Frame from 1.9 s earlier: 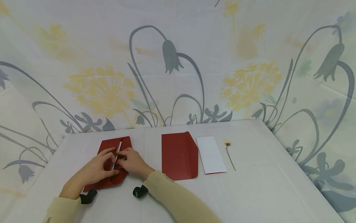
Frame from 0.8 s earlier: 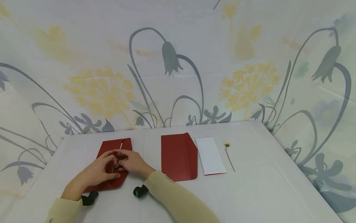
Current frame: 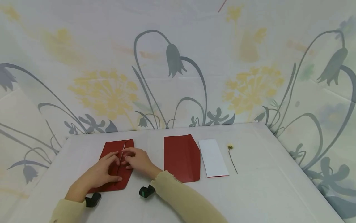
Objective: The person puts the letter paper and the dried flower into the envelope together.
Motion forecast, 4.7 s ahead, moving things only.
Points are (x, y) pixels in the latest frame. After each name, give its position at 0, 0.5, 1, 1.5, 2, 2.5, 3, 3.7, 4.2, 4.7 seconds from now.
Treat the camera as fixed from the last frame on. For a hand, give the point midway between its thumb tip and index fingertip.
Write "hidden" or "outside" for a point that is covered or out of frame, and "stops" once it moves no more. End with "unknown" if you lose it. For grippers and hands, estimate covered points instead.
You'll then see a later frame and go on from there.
left hand: (123, 172) (123, 172) (123, 172) (123, 172) (124, 172) (123, 172) (129, 162) (170, 170) (181, 166) (186, 165)
right hand: (126, 154) (130, 154) (147, 152) (174, 153) (194, 162) (195, 173) (195, 177) (193, 181) stops

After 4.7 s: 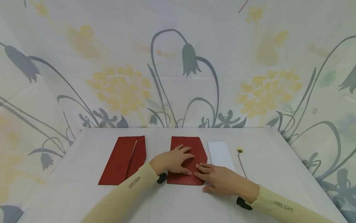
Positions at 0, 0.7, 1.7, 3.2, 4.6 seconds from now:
right hand: (200, 181) (198, 183) (199, 181) (198, 180) (230, 150)

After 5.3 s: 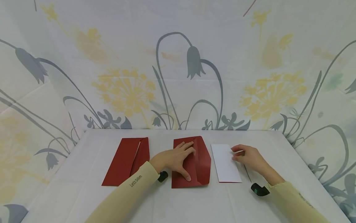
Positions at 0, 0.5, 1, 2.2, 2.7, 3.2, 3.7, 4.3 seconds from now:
white folded letter paper: (226, 163) (226, 163) (226, 163) (227, 163) (227, 163) (231, 161) (231, 154) (225, 149)
right hand: (233, 153) (230, 155) (230, 158) (229, 158) (229, 157) (235, 154) (237, 149) (233, 144)

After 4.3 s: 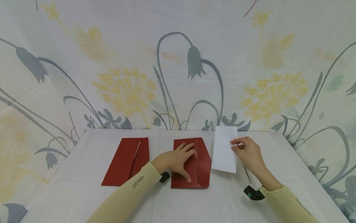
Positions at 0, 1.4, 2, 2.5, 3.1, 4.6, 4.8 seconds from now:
white folded letter paper: (225, 149) (207, 161) (204, 163) (202, 164) (199, 163) stops
right hand: (233, 145) (215, 156) (209, 157) (205, 158) (201, 159) stops

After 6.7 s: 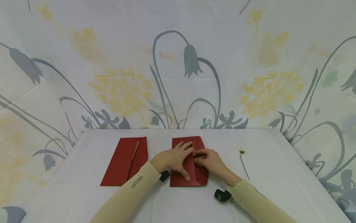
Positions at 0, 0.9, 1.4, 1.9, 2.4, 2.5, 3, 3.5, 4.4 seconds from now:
dried yellow flower: (243, 164) (243, 164) (243, 164) (243, 164) (233, 162) (229, 164) (229, 163) (229, 164) (232, 161)
right hand: (195, 156) (226, 156) (248, 162) (243, 167) (241, 169) (241, 169) (237, 168) stops

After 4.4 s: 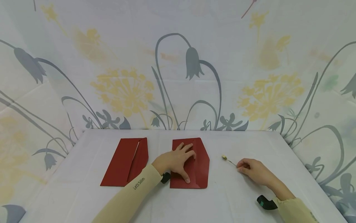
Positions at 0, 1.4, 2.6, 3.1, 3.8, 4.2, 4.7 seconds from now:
dried yellow flower: (232, 163) (224, 156) (206, 149) (200, 149) (201, 151) (201, 150) (197, 151)
right hand: (238, 168) (225, 162) (206, 152) (199, 154) (200, 151) (198, 153) (194, 158)

